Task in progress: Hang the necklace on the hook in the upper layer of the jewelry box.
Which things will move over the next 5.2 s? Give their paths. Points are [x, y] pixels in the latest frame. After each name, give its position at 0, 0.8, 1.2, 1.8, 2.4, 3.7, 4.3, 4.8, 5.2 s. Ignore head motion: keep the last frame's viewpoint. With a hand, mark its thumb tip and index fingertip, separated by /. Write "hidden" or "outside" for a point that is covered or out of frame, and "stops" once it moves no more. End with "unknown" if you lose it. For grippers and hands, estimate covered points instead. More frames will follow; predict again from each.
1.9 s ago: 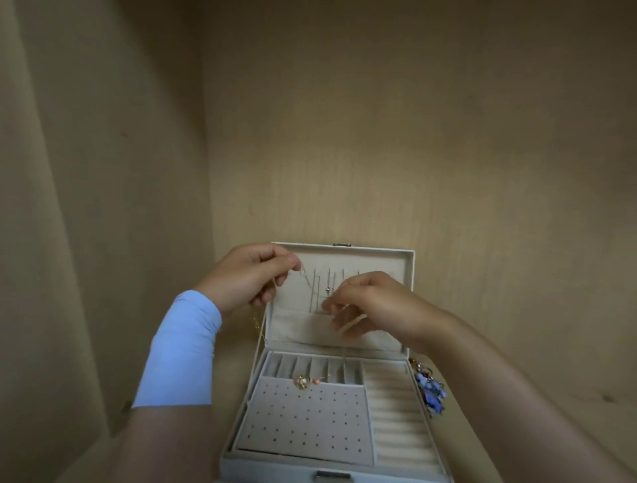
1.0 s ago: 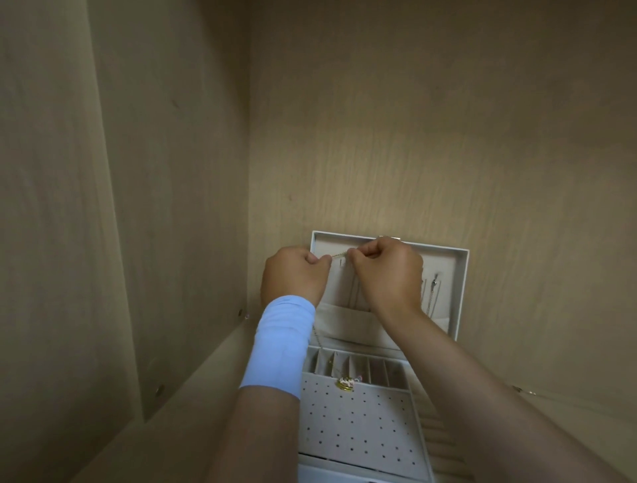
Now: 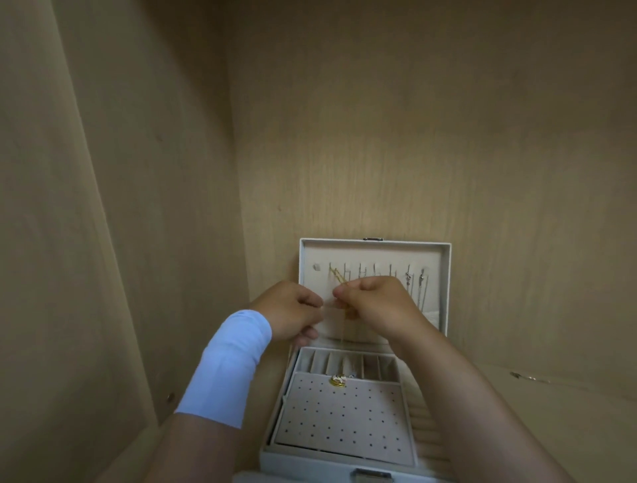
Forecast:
gold necklace with pendant: [344, 314] [338, 319] [335, 286] [328, 285] [332, 281] stops
thin silver necklace: [526, 377] [526, 377] [526, 377] hidden hidden [546, 395] [543, 376] [491, 365] [433, 324]
left hand: [322, 313]/[324, 307] [344, 300]/[346, 309] [320, 307]/[333, 301] [323, 317]/[324, 310] [351, 304]/[353, 293] [519, 384]/[512, 380] [532, 353]/[532, 369] [468, 348]/[476, 352] [390, 309]/[396, 322]
right hand: [337, 290]/[335, 298] [328, 330]/[346, 348] [336, 281]/[339, 300] [326, 283]/[332, 293] [362, 307]/[356, 304] [575, 401]/[548, 389] [551, 368]/[549, 377] [498, 342]/[495, 364] [457, 325]/[484, 358]

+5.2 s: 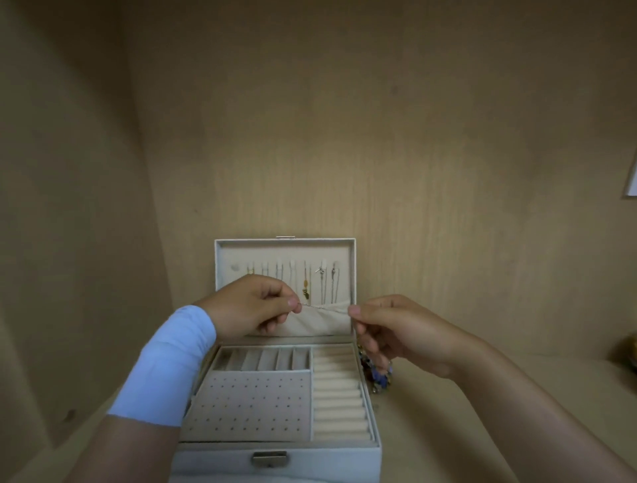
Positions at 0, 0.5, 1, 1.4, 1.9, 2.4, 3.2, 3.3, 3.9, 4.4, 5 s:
thin silver necklace: [328, 311] [254, 336] [208, 293] [188, 289] [204, 282] [195, 294] [226, 301] [223, 299] [198, 277] [202, 279] [218, 282]
left hand: [294, 301]/[300, 313] [234, 264]/[233, 278] [232, 276]/[236, 289] [216, 270]/[207, 286] [223, 272]/[223, 294] [228, 287]/[238, 293] [251, 292]/[255, 299] [251, 291]/[253, 297] [228, 315]/[240, 294] [231, 316]/[232, 308] [224, 292]/[227, 288]
right hand: [345, 310]/[364, 336] [303, 289]/[317, 311] [242, 282]/[234, 293] [236, 256]/[235, 263] [246, 267]/[242, 272] [222, 313]/[220, 326] [256, 306]/[255, 319] [242, 316]/[248, 326] [240, 262]/[240, 277] [235, 296]/[229, 296] [248, 309]/[232, 306]

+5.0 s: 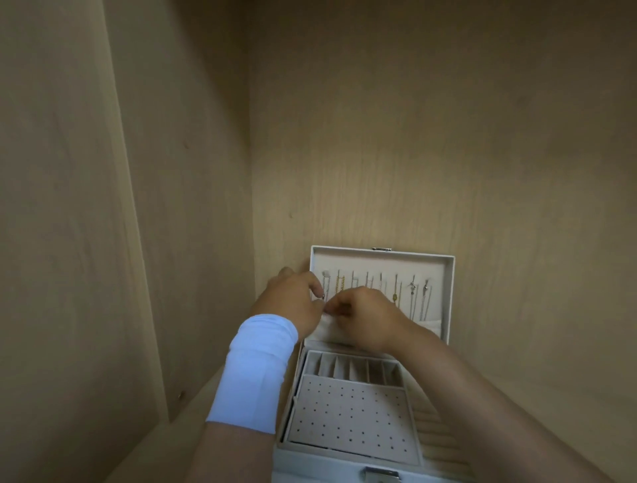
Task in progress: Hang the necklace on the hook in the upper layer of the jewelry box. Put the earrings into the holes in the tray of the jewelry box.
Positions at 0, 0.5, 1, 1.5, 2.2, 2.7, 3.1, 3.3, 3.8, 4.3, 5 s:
white jewelry box: [376, 364] [376, 364] [376, 364] [376, 364] [376, 364] [376, 364] [376, 364] [376, 364] [376, 364] [376, 364] [344, 368]
bunch of blue and gold jewelry: hidden hidden [486, 405] [468, 389] [422, 371] [470, 387] [519, 403] [547, 412] outside outside outside
left hand: [322, 299]/[324, 295] [381, 396]/[367, 365] [376, 398]/[361, 359] [467, 414]/[441, 360] [420, 412]/[404, 344] [397, 389]/[375, 343] [472, 402]/[462, 351] [517, 419]/[493, 369] [570, 424]/[547, 384] [526, 410]/[535, 380] [396, 419]/[384, 373]
right hand: [340, 317]/[323, 312] [397, 385]/[396, 357] [390, 420]/[402, 370] [467, 403]/[456, 367] [424, 387]/[407, 358] [461, 387]/[466, 377] [466, 404]/[467, 384] [513, 417]/[509, 396] [604, 448]/[585, 442] [538, 423]/[520, 381] [383, 454]/[382, 384]

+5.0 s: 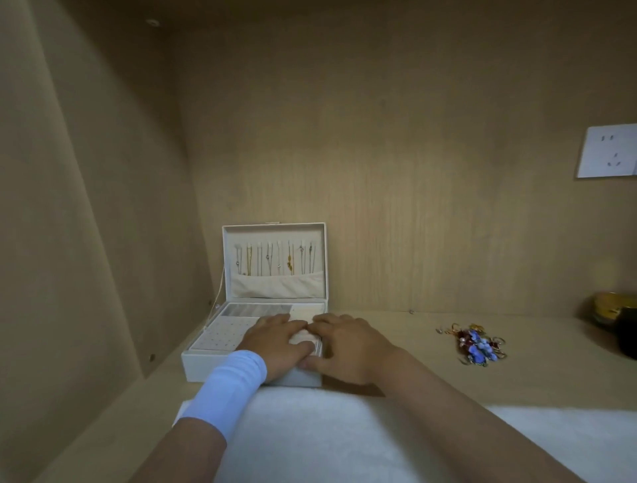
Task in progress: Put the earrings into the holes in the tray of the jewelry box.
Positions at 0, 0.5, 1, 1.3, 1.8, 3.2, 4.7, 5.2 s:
white jewelry box: [267, 307] [339, 308] stops
left hand: [312, 340]/[308, 314] [383, 343]/[379, 310] [416, 299]/[417, 289] [399, 303]/[400, 294] [390, 298]/[395, 291] [356, 304]/[358, 304] [435, 306]/[439, 307] [424, 303]/[436, 298]
right hand: [300, 361]/[305, 321] [387, 370]/[383, 330] [429, 311]/[418, 302] [417, 309]/[410, 307] [409, 316]/[411, 314] [359, 300]/[354, 298] [441, 324]/[438, 318] [433, 300]/[434, 310]

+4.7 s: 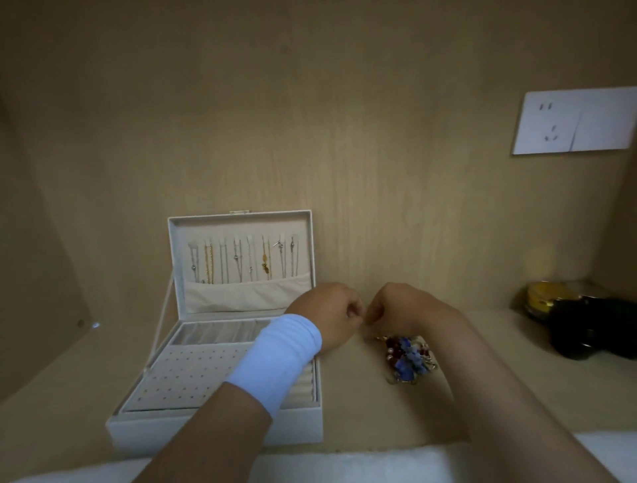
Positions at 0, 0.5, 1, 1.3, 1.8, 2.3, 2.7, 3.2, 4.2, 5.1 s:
small silver stud earring: hidden [357, 311] [321, 294] [288, 294] [241, 314] [203, 315] [228, 337] [227, 345] hidden [236, 350]
gold ornamental ring: [381, 339] [381, 339] [381, 339] [381, 339] hidden hidden hidden hidden [378, 339] [372, 305]
left hand: [358, 316]/[363, 315] [346, 311]/[360, 305] [321, 297]/[321, 294] [287, 297]/[291, 300] [235, 320]/[240, 320] [195, 315]/[202, 323] [203, 336]/[212, 337] [211, 344]/[221, 344] [317, 319]/[326, 310] [360, 309]/[367, 303]
right hand: [368, 333]/[366, 325] [358, 306]/[359, 317] [324, 293]/[324, 299] [288, 303]/[281, 289] [240, 319]/[234, 308] [198, 324]/[184, 310] [226, 338]/[222, 335] [231, 339]/[230, 342] [383, 325]/[377, 321] [375, 306]/[372, 303]

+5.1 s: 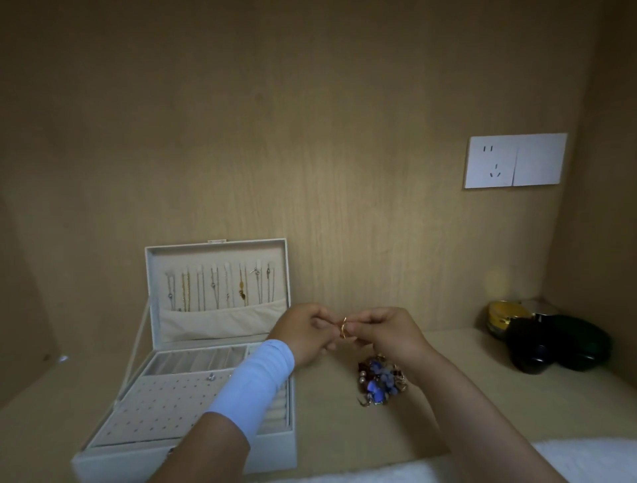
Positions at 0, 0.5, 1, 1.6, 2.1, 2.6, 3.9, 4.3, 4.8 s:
gold ornamental ring: [344, 328] [290, 334] [278, 342] [270, 360] [271, 363] [273, 345] [275, 353] [271, 354] [266, 354]
left hand: [333, 332]/[340, 326] [284, 328]/[288, 323] [270, 340]/[269, 337] [263, 361]/[266, 358] [264, 365]/[267, 361] [260, 348]/[265, 341] [264, 345]/[275, 341] [346, 327]/[351, 325] [366, 352]/[368, 348]
right hand: [347, 329]/[344, 326] [293, 338]/[284, 332] [271, 344]/[271, 342] [270, 361]/[268, 364] [274, 362]/[267, 364] [269, 340]/[266, 338] [286, 345]/[274, 344] [381, 331]/[370, 332] [378, 346]/[377, 350]

